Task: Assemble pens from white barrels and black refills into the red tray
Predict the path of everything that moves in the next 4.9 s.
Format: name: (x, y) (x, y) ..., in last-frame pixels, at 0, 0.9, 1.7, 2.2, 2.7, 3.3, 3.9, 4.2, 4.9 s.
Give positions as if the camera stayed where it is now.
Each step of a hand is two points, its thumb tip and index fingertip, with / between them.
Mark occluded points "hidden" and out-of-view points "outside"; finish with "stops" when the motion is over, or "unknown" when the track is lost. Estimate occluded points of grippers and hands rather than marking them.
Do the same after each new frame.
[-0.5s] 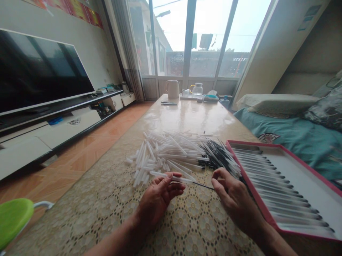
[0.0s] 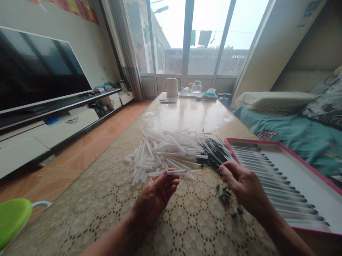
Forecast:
white pen barrel: (168, 173) (172, 177) (175, 180) (175, 180) (176, 179) (176, 180) (175, 180) (175, 180) (184, 171)
left hand: (170, 174)/(174, 173) (178, 177)/(181, 177) (181, 180)/(185, 180) (180, 180)/(185, 180) (179, 179)/(184, 179) (182, 181)/(186, 181) (182, 182)/(185, 181) (182, 181)/(185, 180) (169, 177)/(168, 171)
right hand: (221, 171)/(219, 177) (197, 186)/(199, 185) (198, 181)/(198, 195) (199, 181)/(199, 197) (197, 184)/(197, 190) (198, 183)/(198, 198) (197, 186)/(197, 196) (197, 184)/(198, 196) (201, 183)/(197, 183)

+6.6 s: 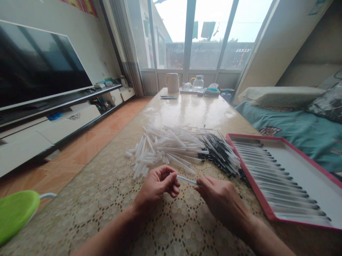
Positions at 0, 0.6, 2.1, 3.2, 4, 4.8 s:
white pen barrel: (186, 179) (188, 184) (248, 143) stops
white pen barrel: hidden hidden hidden (168, 170) (158, 165) (160, 165)
black pen refill: hidden hidden hidden hidden (204, 165) (189, 171)
left hand: (179, 174)/(178, 176) (183, 179)/(182, 181) (174, 168)/(172, 168) (177, 171)/(175, 170) (162, 163)/(162, 165) (166, 163)/(166, 164)
right hand: (197, 188)/(200, 192) (195, 189)/(199, 199) (217, 153)/(216, 155) (224, 163)/(224, 163) (213, 171)/(211, 173) (205, 175)/(202, 177)

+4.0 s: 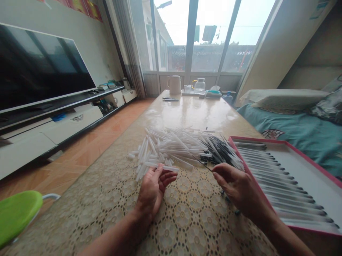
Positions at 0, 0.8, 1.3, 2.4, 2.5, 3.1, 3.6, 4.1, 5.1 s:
white pen barrel: (161, 167) (163, 167) (169, 167) (173, 171) (173, 171) (174, 172) (176, 174) (177, 175) (179, 176)
black pen refill: (207, 168) (192, 174) hidden hidden hidden hidden hidden hidden hidden
left hand: (165, 165)/(165, 167) (169, 166)/(169, 166) (169, 170)/(172, 167) (178, 172)/(178, 171) (178, 172)/(178, 171) (179, 174)/(180, 172) (180, 175)/(182, 173) (182, 176)/(184, 176) (183, 177)/(185, 176)
right hand: (216, 174)/(214, 176) (208, 178)/(205, 180) (222, 165)/(220, 164) (224, 175)/(224, 175) (222, 175)/(223, 175) (206, 178)/(205, 177) (198, 183)/(199, 182) (197, 181)/(198, 185) (200, 180)/(201, 194)

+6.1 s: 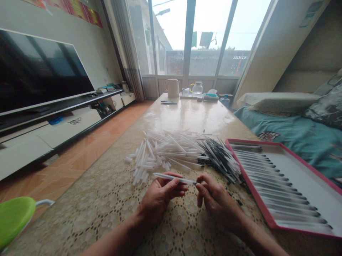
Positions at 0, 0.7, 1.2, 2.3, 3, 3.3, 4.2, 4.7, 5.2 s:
white pen barrel: (175, 178) (187, 171) (196, 169) (187, 183) (185, 185) (186, 189) (248, 160) (249, 144) (246, 147)
translucent pen cap: hidden hidden hidden (171, 179) (171, 180) (175, 186) hidden hidden hidden
left hand: (179, 179)/(181, 178) (167, 178)/(167, 173) (149, 179)/(153, 176) (174, 175)/(174, 178) (176, 178)/(176, 181) (180, 184)/(181, 187) (174, 174)/(171, 167) (174, 172)/(173, 170) (174, 173)/(173, 172)
right hand: (196, 184)/(197, 192) (201, 183)/(197, 184) (205, 180)/(201, 179) (201, 188)/(201, 190) (199, 191)/(201, 196) (197, 194)/(199, 199) (239, 161)/(232, 158) (253, 147)/(249, 149) (217, 151)/(216, 152)

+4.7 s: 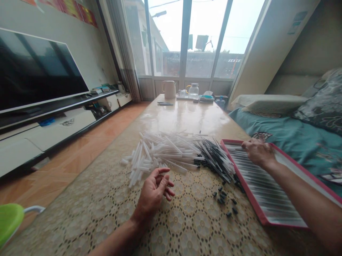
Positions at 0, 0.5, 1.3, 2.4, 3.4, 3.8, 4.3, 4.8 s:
white pen barrel: hidden hidden (173, 179) (157, 174) (166, 174) (164, 174) (167, 177) (168, 178)
left hand: (171, 174)/(170, 171) (171, 175)/(170, 174) (176, 181)/(180, 175) (157, 172)/(159, 175) (164, 175)/(166, 174) (165, 175)/(165, 174) (170, 176)/(169, 176) (171, 176)/(171, 177)
right hand: (247, 147)/(244, 149) (213, 152)/(212, 153) (190, 182)/(190, 187) (202, 179)/(200, 183) (212, 173)/(211, 177) (223, 189)/(219, 189) (202, 181)/(202, 183) (194, 183)/(191, 178)

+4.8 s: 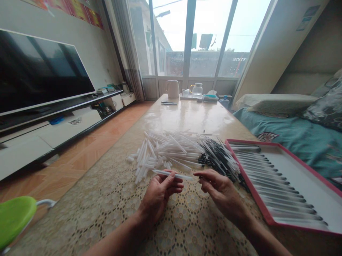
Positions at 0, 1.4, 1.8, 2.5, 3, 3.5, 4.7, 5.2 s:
white pen barrel: (173, 175) (175, 177) (176, 177) (176, 177) (175, 176) (176, 180) (191, 173) (188, 178)
small black pen plug: (200, 179) (197, 182) (197, 182) (197, 182) (196, 182) (193, 185) hidden hidden
left hand: (176, 173)/(175, 174) (178, 176)/(179, 177) (179, 176)/(179, 177) (179, 176)/(180, 177) (178, 176)/(179, 177) (184, 181)/(185, 182) (170, 172)/(168, 172) (173, 171)/(170, 174)
right hand: (199, 181)/(195, 176) (197, 179)/(197, 192) (197, 179)/(198, 194) (196, 180)/(197, 192) (197, 180)/(196, 191) (195, 184)/(192, 183) (205, 181)/(201, 181) (203, 187)/(200, 187)

